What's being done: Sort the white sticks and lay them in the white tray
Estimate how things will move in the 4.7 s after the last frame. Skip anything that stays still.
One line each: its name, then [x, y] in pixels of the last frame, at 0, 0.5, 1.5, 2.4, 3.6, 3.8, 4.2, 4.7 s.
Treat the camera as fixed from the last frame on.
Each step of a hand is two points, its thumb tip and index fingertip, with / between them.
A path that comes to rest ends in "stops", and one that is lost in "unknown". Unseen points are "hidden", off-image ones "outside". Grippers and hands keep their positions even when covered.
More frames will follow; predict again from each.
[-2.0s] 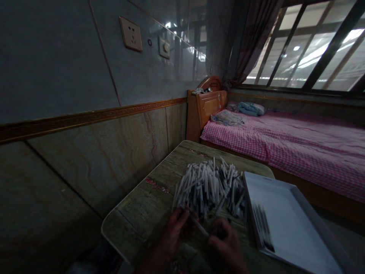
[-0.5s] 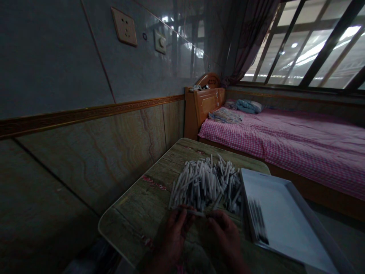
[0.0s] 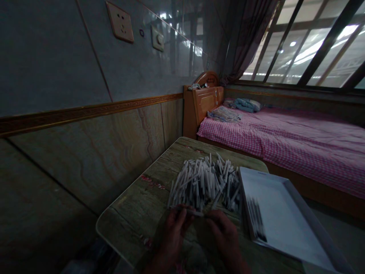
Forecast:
white pen-like stick: [196, 213] [196, 215] [196, 217] [195, 218] [216, 210] [218, 209] [216, 209] [206, 213]
left hand: [186, 210]/[185, 207] [188, 211]/[185, 210] [188, 213]/[186, 212] [188, 213]/[186, 213] [191, 193]/[194, 188] [192, 184]/[192, 181] [191, 184]/[192, 182] [184, 204]/[185, 203]
right hand: [209, 220]/[206, 221] [209, 220]/[206, 221] [209, 222]/[204, 228] [205, 223]/[205, 230] [217, 209]/[210, 214] [218, 207]/[212, 210] [217, 207]/[211, 209] [208, 216]/[202, 209]

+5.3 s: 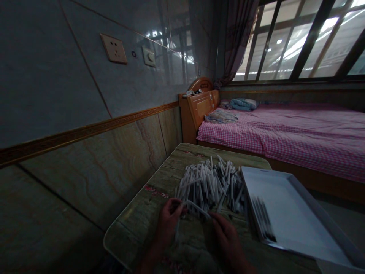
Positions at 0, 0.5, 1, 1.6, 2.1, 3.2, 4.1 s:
white pen-like stick: [209, 217] [206, 217] [204, 218] [195, 219] [194, 220] hidden [268, 219]
left hand: [184, 205]/[181, 204] [180, 204]/[179, 203] [179, 204]/[179, 203] [184, 208]/[182, 208] [185, 208]/[183, 208] [172, 206]/[172, 204] [172, 206]/[172, 203]
right hand: [213, 220]/[208, 215] [212, 222]/[207, 216] [211, 223]/[205, 218] [205, 231]/[200, 232] [200, 230]/[198, 243] unknown

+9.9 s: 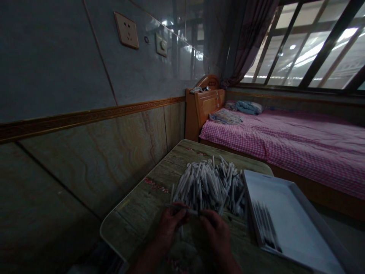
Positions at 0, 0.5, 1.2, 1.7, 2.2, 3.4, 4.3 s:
white pen-like stick: [189, 211] [190, 213] [189, 211] [190, 211] [191, 211] [191, 218] [192, 218]
left hand: [186, 210]/[183, 207] [188, 211]/[184, 209] [186, 209]/[183, 208] [187, 210]/[183, 208] [187, 210]/[183, 208] [191, 214]/[187, 213] [192, 214]/[188, 215]
right hand: [202, 218]/[200, 216] [203, 216]/[201, 216] [203, 214]/[202, 213] [200, 216]/[199, 214] [199, 214]/[200, 213] [202, 223]/[197, 220] [202, 221]/[201, 235]

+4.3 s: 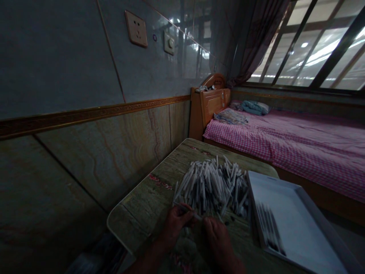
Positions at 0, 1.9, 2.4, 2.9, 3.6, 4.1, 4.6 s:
white pen-like stick: [195, 215] hidden hidden [192, 207] [193, 209] [193, 208] [191, 210]
left hand: [195, 212]/[191, 212] [206, 161]/[209, 159] [206, 154]/[206, 152] [179, 189]/[179, 188] [186, 192]/[181, 191] [190, 195]/[186, 193] [190, 199]/[186, 195]

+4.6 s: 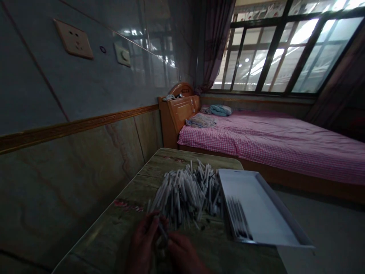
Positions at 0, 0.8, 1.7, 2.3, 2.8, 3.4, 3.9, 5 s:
white pen-like stick: [163, 230] [250, 216] hidden hidden hidden hidden hidden hidden
white pen-like stick: hidden hidden hidden [154, 232] [151, 231] [147, 229] [148, 228] [161, 234]
left hand: [160, 218]/[158, 213] [144, 225]/[143, 220] [144, 225]/[145, 221] [152, 231]/[159, 231] unknown
right hand: [165, 240]/[159, 250] [251, 213]/[249, 211] [221, 201]/[214, 200] [200, 219]/[192, 216] [190, 224]/[186, 223] [204, 222]/[202, 225] [185, 251]/[182, 245] [184, 247]/[178, 242]

